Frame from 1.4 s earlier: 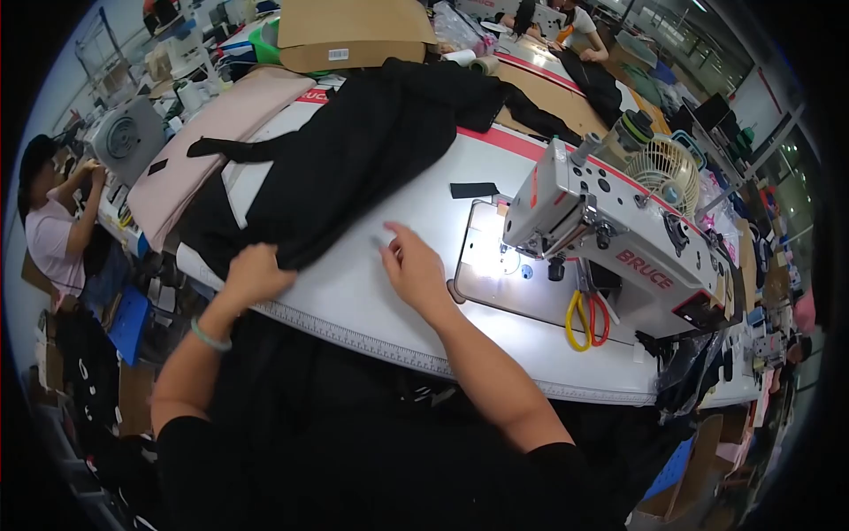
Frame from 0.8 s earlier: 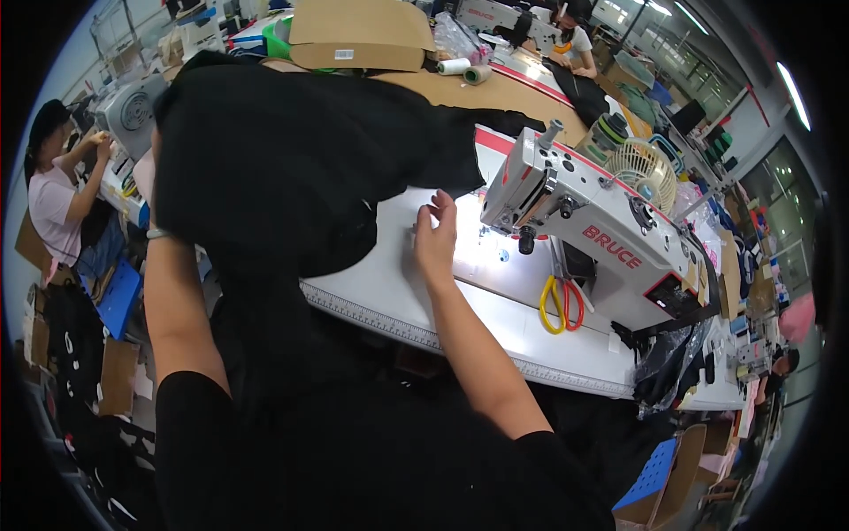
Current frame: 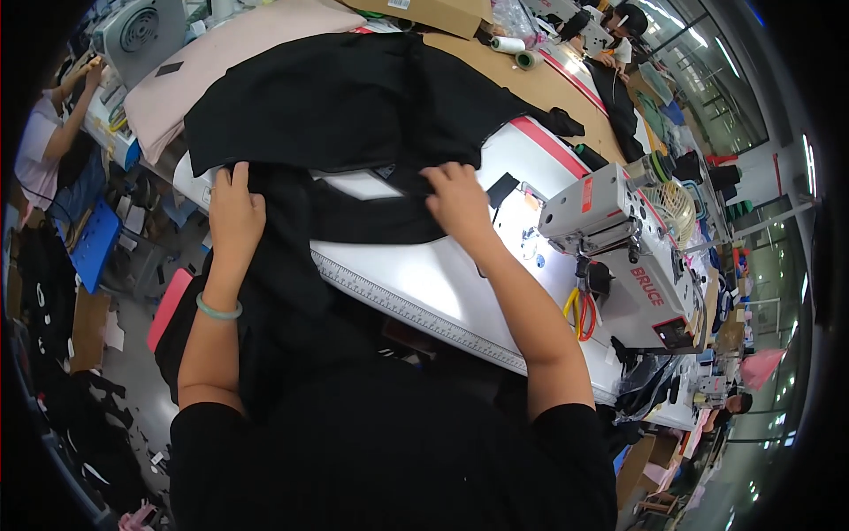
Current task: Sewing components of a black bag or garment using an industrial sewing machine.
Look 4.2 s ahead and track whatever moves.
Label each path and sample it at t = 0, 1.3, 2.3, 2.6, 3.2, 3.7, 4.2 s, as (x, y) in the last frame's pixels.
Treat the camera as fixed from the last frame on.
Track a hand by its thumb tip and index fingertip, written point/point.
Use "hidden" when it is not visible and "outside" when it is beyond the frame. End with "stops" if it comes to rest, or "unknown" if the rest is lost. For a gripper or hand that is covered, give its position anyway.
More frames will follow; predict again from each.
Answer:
black garment: (338, 119) (361, 146) (460, 159) (406, 177) (409, 210) (416, 219) (427, 216)
left hand: (248, 196)/(244, 159) (261, 225)/(246, 200) (454, 197)/(478, 206) (447, 186)/(468, 189) (448, 220)/(464, 218) (468, 232)/(473, 217) (472, 227)/(471, 219)
right hand: (433, 198)/(425, 172) (352, 120)/(356, 112) (391, 293)/(395, 282) (415, 302)/(419, 291) (437, 314)/(442, 300) (444, 317)/(449, 303) (447, 316)/(452, 306)

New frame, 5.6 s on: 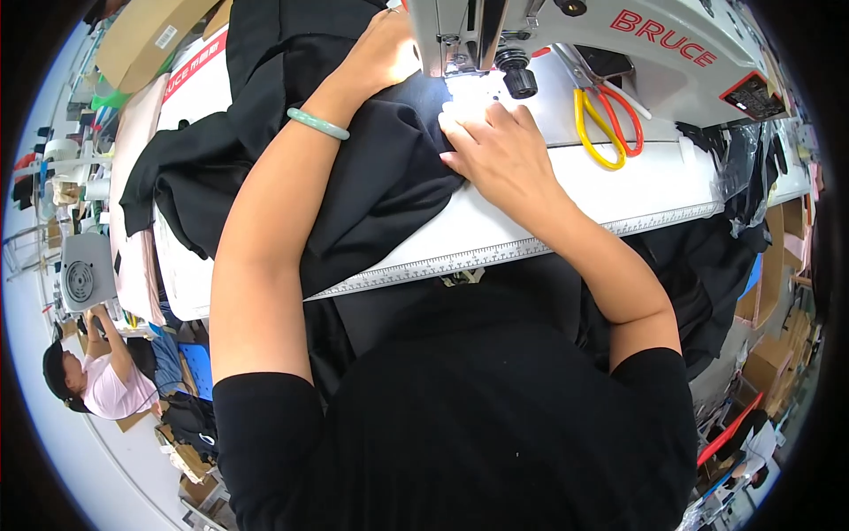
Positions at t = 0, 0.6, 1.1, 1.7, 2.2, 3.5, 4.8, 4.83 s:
black garment: (338, 153) (298, 128) (297, 128) (299, 129) (290, 130) (265, 201) (253, 215) (253, 214)
scissors with red and yellow handles: (597, 104) (597, 104) (597, 104) (597, 104) (597, 104) (530, 267) (425, 228) (426, 227)
left hand: (431, 56)/(435, 37) (433, 126)/(432, 110) (435, 109)/(419, 112) (433, 105)/(424, 100) (428, 90)/(413, 93) (344, 221)/(349, 204) (345, 215)/(350, 194) (345, 215)/(350, 194)
right hand: (453, 159)/(450, 125) (457, 166)/(456, 136) (461, 149)/(463, 129) (460, 145)/(458, 127) (458, 135)/(458, 121) (514, 287)/(517, 233) (439, 234)/(424, 191) (441, 232)/(425, 191)

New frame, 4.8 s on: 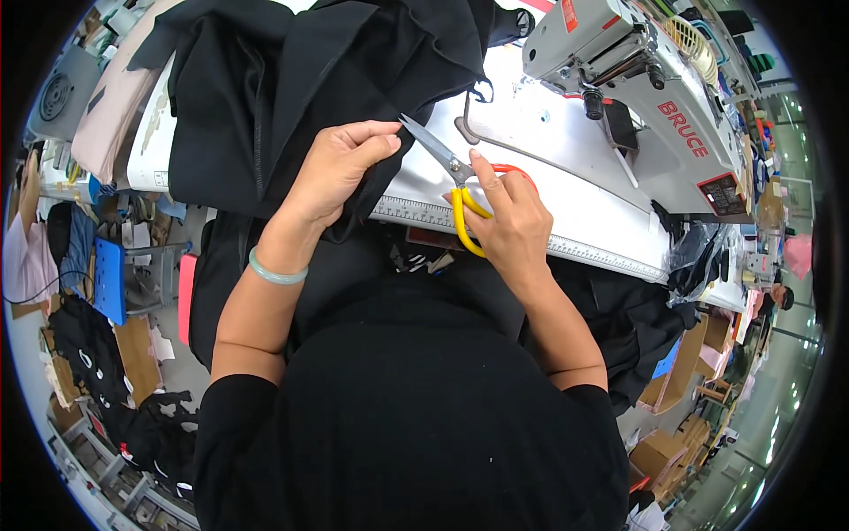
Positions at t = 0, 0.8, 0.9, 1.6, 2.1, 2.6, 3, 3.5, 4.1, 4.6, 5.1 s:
black garment: (305, 93) (318, 91) (342, 94) (345, 97) (350, 83) (313, 69) (288, 2) (329, 45) (309, 84) (314, 79) (358, 59)
scissors with red and yellow handles: (464, 179) (485, 182) (527, 184) (587, 173) (612, 183) stops
small black fabric patch: hidden hidden hidden hidden (476, 50) (423, 31) (387, 22) hidden hidden hidden hidden
left hand: (397, 137)/(403, 126) (407, 158)/(410, 151) (406, 185)/(405, 179) outside outside outside outside (450, 79)/(449, 70) (167, 139)/(140, 140) (197, 30)/(178, 40) outside
right hand: (457, 198)/(475, 151) (475, 201)/(505, 157) (509, 201)/(542, 165) (583, 193)/(590, 176) (335, 169)/(354, 136) (421, 87)/(425, 64) (374, 37)/(385, 11) (359, 232)/(346, 189) (334, 183)/(343, 140) (360, 189)/(357, 171) (353, 175)/(358, 163)

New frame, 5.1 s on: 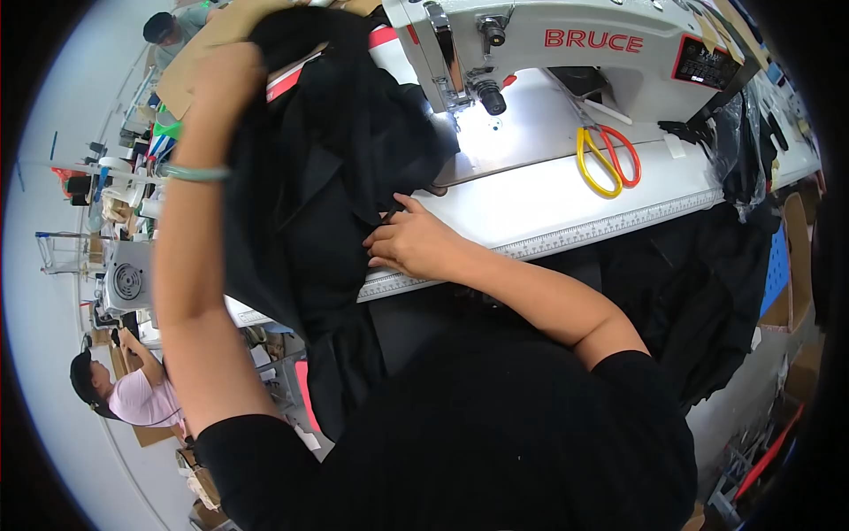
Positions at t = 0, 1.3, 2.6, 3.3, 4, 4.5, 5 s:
black garment: (325, 179) (298, 177) (305, 186) (318, 195) (342, 178) (333, 160) (323, 156)
left hand: (268, 64)/(260, 59) (326, 163)/(357, 159) (354, 183)/(378, 185) (444, 169)/(443, 159) (463, 142)/(451, 138) (428, 116)/(404, 124) (415, 128)/(419, 119)
right hand: (375, 263)/(377, 251) (379, 117)/(380, 87) (380, 106)/(386, 106) (447, 194)/(448, 173) (474, 238)/(452, 225) (387, 235)/(398, 227) (686, 250)/(702, 244)

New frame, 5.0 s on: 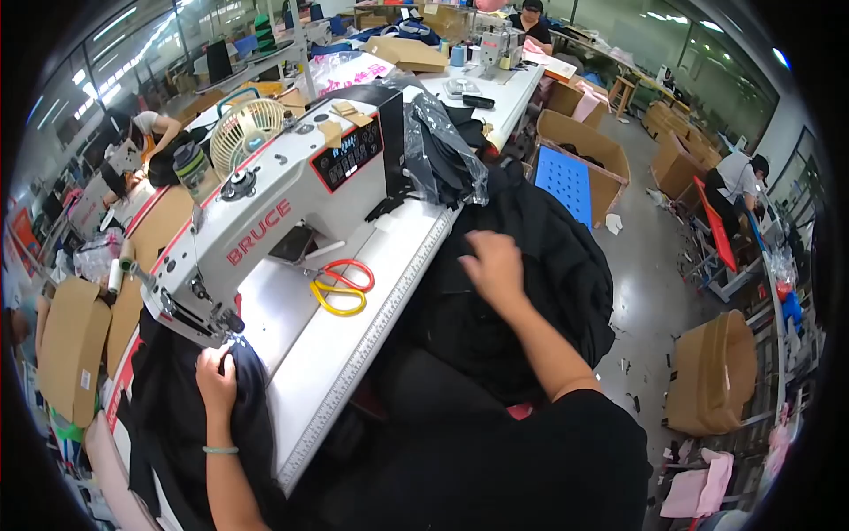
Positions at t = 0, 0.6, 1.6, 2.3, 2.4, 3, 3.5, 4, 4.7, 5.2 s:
black garment: (186, 412) (211, 428) stops
long black zipper: hidden hidden hidden hidden hidden hidden (394, 325) (425, 368) (367, 435) (331, 444)
left hand: (227, 355)/(226, 346) (376, 472)/(370, 456) (380, 465)/(375, 453) (364, 473)/(359, 461) (363, 469)/(358, 458) (369, 461)/(366, 450) (374, 385)/(390, 388) (357, 481)/(359, 482) (353, 436)/(354, 428) (314, 444)/(314, 429)
right hand: (467, 268)/(474, 251) (307, 239)/(295, 229) (445, 162)/(456, 160) (458, 161)/(464, 166) (458, 158)/(460, 165) (448, 151)/(456, 171) (380, 372)/(371, 375) (462, 236)/(446, 246) (371, 427)/(358, 430) (337, 441)/(339, 443)

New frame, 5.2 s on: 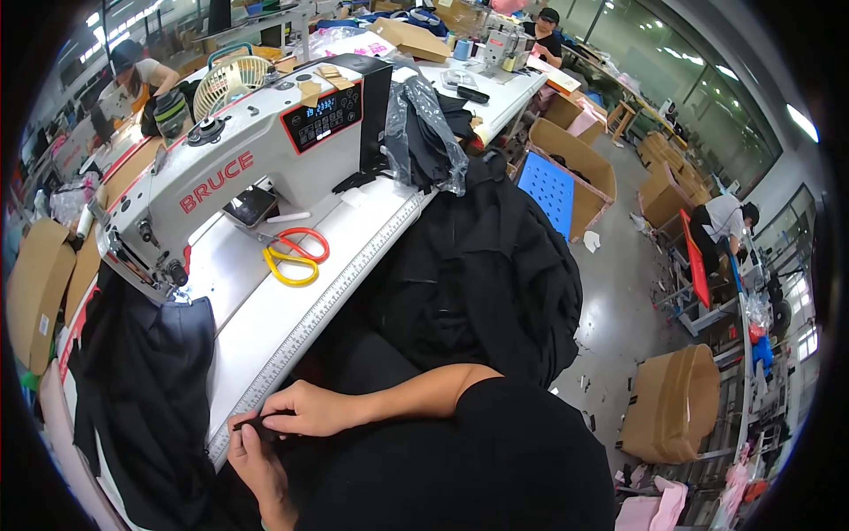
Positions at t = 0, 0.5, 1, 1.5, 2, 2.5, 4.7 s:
long black zipper: (263, 426) (281, 432) (304, 446) (296, 424) (291, 404) (312, 419) (120, 414)
left hand: (246, 424)/(248, 408) (251, 425)/(258, 410) (248, 433)/(266, 423) (242, 413)/(258, 392) (256, 416)/(250, 381) (299, 424)/(302, 411) unknown
right hand: (268, 424)/(271, 426) (269, 416)/(261, 427) (285, 440)/(253, 434) (284, 412)/(260, 409) (276, 401)/(260, 409) (312, 419)/(293, 425) (201, 363)/(177, 342)

